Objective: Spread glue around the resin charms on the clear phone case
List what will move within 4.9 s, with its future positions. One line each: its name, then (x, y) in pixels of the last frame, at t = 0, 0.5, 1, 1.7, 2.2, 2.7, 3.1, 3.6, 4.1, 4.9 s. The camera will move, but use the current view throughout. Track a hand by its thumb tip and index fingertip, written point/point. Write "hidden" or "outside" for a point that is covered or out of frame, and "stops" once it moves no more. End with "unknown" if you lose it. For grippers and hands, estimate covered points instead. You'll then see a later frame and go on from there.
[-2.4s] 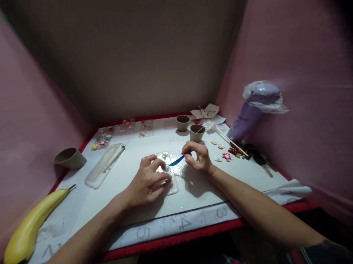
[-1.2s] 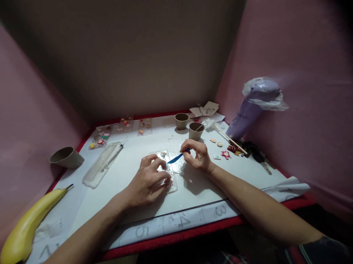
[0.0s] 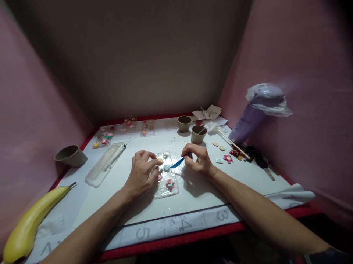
blue plastic spatula: (181, 161) (181, 159) (181, 158) (176, 154) (177, 147) (179, 154) (178, 156) stops
left hand: (155, 168)/(164, 165) (158, 170)/(164, 170) (158, 173)/(167, 172) (158, 171)/(164, 169) (158, 171)/(162, 169) (158, 175)/(164, 174) (158, 174)/(167, 174) (159, 173)/(167, 172) stops
right hand: (188, 157)/(185, 159) (187, 156)/(184, 157) (187, 155)/(184, 156) (183, 151)/(180, 152) (182, 145)/(186, 147) (179, 150)/(185, 151) (178, 152)/(184, 153) stops

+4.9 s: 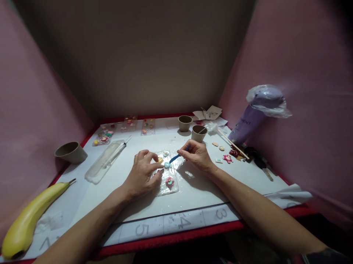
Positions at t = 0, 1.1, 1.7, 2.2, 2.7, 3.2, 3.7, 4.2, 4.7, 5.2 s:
left hand: (159, 171)/(167, 169) (160, 170)/(166, 167) (159, 170)/(165, 168) (158, 171)/(164, 169) (158, 171)/(164, 170) (160, 174)/(168, 175) (161, 174)/(168, 175) (158, 172)/(165, 172) (156, 169)/(161, 167) (150, 160)/(152, 160)

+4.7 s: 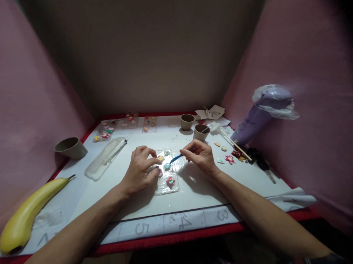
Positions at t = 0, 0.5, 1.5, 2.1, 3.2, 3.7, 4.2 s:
left hand: (157, 167)/(162, 165) (151, 158)/(154, 159) (145, 153)/(149, 154) (149, 154)/(150, 153) (150, 155)/(151, 156) stops
right hand: (181, 150)/(186, 153) (181, 151)/(185, 153) (185, 142)/(187, 147) (187, 141)/(189, 144) (184, 145)/(184, 144) stops

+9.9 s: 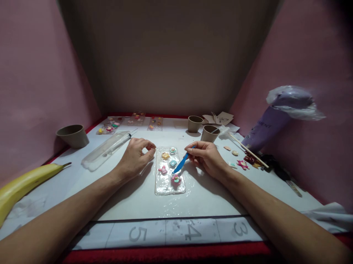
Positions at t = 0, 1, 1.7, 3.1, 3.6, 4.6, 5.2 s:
blue plastic spatula: (183, 161) (186, 161) (187, 161) (194, 169) (192, 169) (190, 172) (191, 173)
right hand: (185, 150)/(187, 150) (193, 145)/(191, 147) (195, 144)/(192, 146) (209, 157)/(205, 155) (204, 159)/(199, 158) (204, 162)/(199, 161) (204, 163)/(198, 162)

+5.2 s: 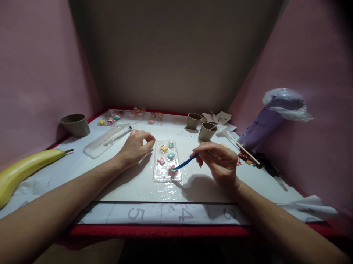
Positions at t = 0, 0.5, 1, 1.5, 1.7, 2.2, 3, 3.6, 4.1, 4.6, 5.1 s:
blue plastic spatula: (187, 161) (186, 162) (187, 160) (189, 159) (189, 160) (188, 158) (187, 154) (183, 153) (180, 154) (181, 154) (188, 150)
right hand: (199, 153)/(195, 152) (198, 154)/(193, 153) (200, 153)/(195, 151) (202, 151)/(197, 149) (200, 152)/(196, 149) (199, 151)/(195, 149) (199, 145)/(196, 143) (191, 142)/(188, 143) (187, 142)/(185, 145) (188, 143)/(187, 144) (200, 138)/(198, 138)

